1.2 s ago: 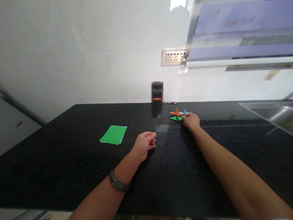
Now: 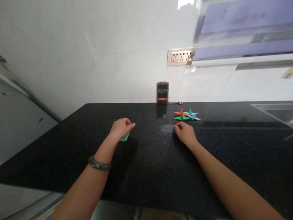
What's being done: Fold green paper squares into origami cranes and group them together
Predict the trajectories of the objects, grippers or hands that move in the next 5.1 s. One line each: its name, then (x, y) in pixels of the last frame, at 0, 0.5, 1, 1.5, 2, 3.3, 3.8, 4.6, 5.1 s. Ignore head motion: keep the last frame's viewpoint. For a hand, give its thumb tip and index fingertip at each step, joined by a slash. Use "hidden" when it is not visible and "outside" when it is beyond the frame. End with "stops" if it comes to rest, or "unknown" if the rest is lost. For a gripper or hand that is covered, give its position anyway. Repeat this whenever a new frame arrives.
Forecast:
green paper sheet: (125, 137) (125, 137) (125, 137) (125, 137) (125, 137) (125, 130) (126, 131) (129, 130) (132, 119)
left hand: (136, 125)/(130, 127) (124, 141)/(121, 137) (124, 138)/(120, 137) (127, 132)/(123, 130) (133, 126)/(127, 128) (120, 134)/(120, 123) (120, 134)/(120, 124) (122, 124)/(119, 127) (121, 118)/(122, 120)

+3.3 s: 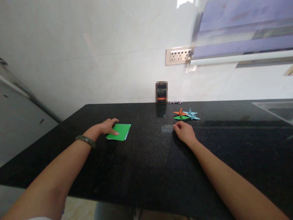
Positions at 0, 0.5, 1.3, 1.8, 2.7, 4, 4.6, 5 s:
green paper sheet: (119, 131) (120, 132) (123, 131) (124, 120) (165, 135) (167, 127) (165, 128) (164, 128)
left hand: (117, 134)/(118, 124) (118, 135)/(118, 124) (119, 125)/(116, 128) (119, 118)/(119, 120) (157, 126)/(166, 126) (165, 131)/(166, 132) (161, 128)/(164, 132) (163, 130)/(163, 133)
right hand: (175, 125)/(175, 128) (175, 126)/(175, 128) (175, 126)/(175, 128) (175, 126)/(174, 128) (173, 135)/(170, 135) (173, 129)/(175, 135) stops

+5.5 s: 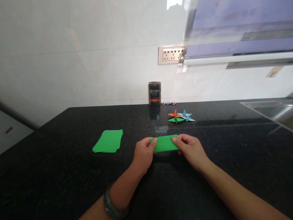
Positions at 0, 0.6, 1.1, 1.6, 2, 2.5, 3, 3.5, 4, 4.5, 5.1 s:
green paper sheet: (164, 144) (165, 143) (165, 143) (165, 143) (165, 148) (165, 149) (162, 145) (166, 154) (165, 160) (166, 161) (163, 156)
left hand: (158, 139)/(160, 142) (158, 138)/(158, 144) (158, 139)/(159, 145) (157, 139)/(158, 142) (162, 145)/(162, 145) (163, 144)/(164, 147) (159, 141)/(159, 144) (170, 151)/(163, 140) (163, 144)/(160, 140) (164, 145)/(162, 151) (160, 140)/(158, 147)
right hand: (172, 138)/(175, 145) (173, 137)/(176, 146) (173, 136)/(177, 146) (173, 136)/(177, 146) (172, 140)/(175, 148) (164, 149)/(166, 146) (165, 146)/(170, 151) (167, 145)/(169, 149) (166, 150)/(167, 156) (167, 150)/(167, 154) (165, 149)/(166, 151)

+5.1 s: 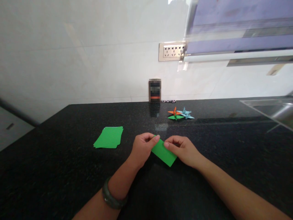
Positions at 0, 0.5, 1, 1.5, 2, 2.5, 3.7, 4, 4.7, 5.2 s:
green paper sheet: (163, 151) (157, 145) (159, 144) (163, 141) (164, 143) (164, 144) (161, 145) stops
left hand: (160, 136)/(157, 142) (157, 134)/(158, 136) (161, 136)/(162, 138) (164, 137)/(167, 139) (167, 139)/(168, 141) (167, 139)/(168, 142) (160, 139)/(161, 144) stops
right hand: (165, 144)/(165, 146) (169, 143)/(164, 140) (167, 151)/(163, 152) (168, 139)/(170, 147) (168, 139)/(170, 141) (168, 138)/(170, 140) (166, 145)/(168, 149) (166, 146)/(167, 145) (165, 148)/(167, 144) (163, 156)/(168, 156)

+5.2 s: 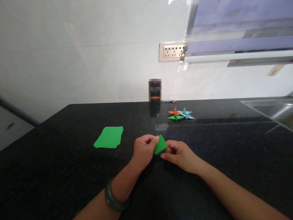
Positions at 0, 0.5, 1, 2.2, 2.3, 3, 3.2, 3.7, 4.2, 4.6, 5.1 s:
green paper sheet: (161, 145) (161, 144) (161, 145) (169, 149) (168, 149) (168, 149) (168, 150) (167, 148) (166, 144) (170, 150) (166, 143)
left hand: (159, 137)/(159, 143) (159, 137)/(159, 143) (158, 138)/(160, 143) (167, 146)/(163, 154) (167, 146)/(163, 154) (165, 146)/(162, 154) (165, 146)/(162, 155) (164, 144)/(162, 153) (162, 140)/(161, 148) (168, 147)/(165, 155) (163, 140)/(163, 146)
right hand: (162, 156)/(167, 156) (162, 146)/(165, 144) (163, 146)/(165, 151) (168, 143)/(169, 143) (168, 143)/(168, 143) (173, 133)/(169, 138) (168, 140)/(168, 144) (167, 141)/(167, 149) (169, 138)/(175, 151) (169, 138)/(169, 146) (166, 142)/(170, 147)

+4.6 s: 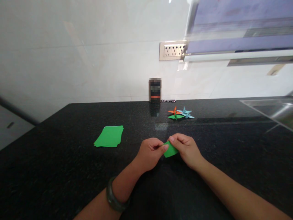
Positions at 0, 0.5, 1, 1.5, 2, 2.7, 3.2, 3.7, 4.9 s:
green paper sheet: (170, 149) (166, 142) (168, 147) (168, 150) (169, 150) (165, 150) (164, 148) (164, 148) (159, 151)
left hand: (168, 146)/(165, 154) (163, 140)/(163, 145) (162, 139)/(165, 142) (163, 142)/(166, 144) (163, 142)/(166, 144) (162, 143)/(162, 141) (162, 141)/(164, 141) (162, 141)/(165, 142) (161, 143)/(162, 143)
right hand: (169, 138)/(169, 145) (166, 141)/(169, 147) (168, 140)/(170, 149) (167, 143)/(169, 151) (167, 144)/(170, 152) (163, 163)/(162, 138) (167, 143)/(163, 147) (167, 143)/(165, 149) (172, 146)/(162, 147)

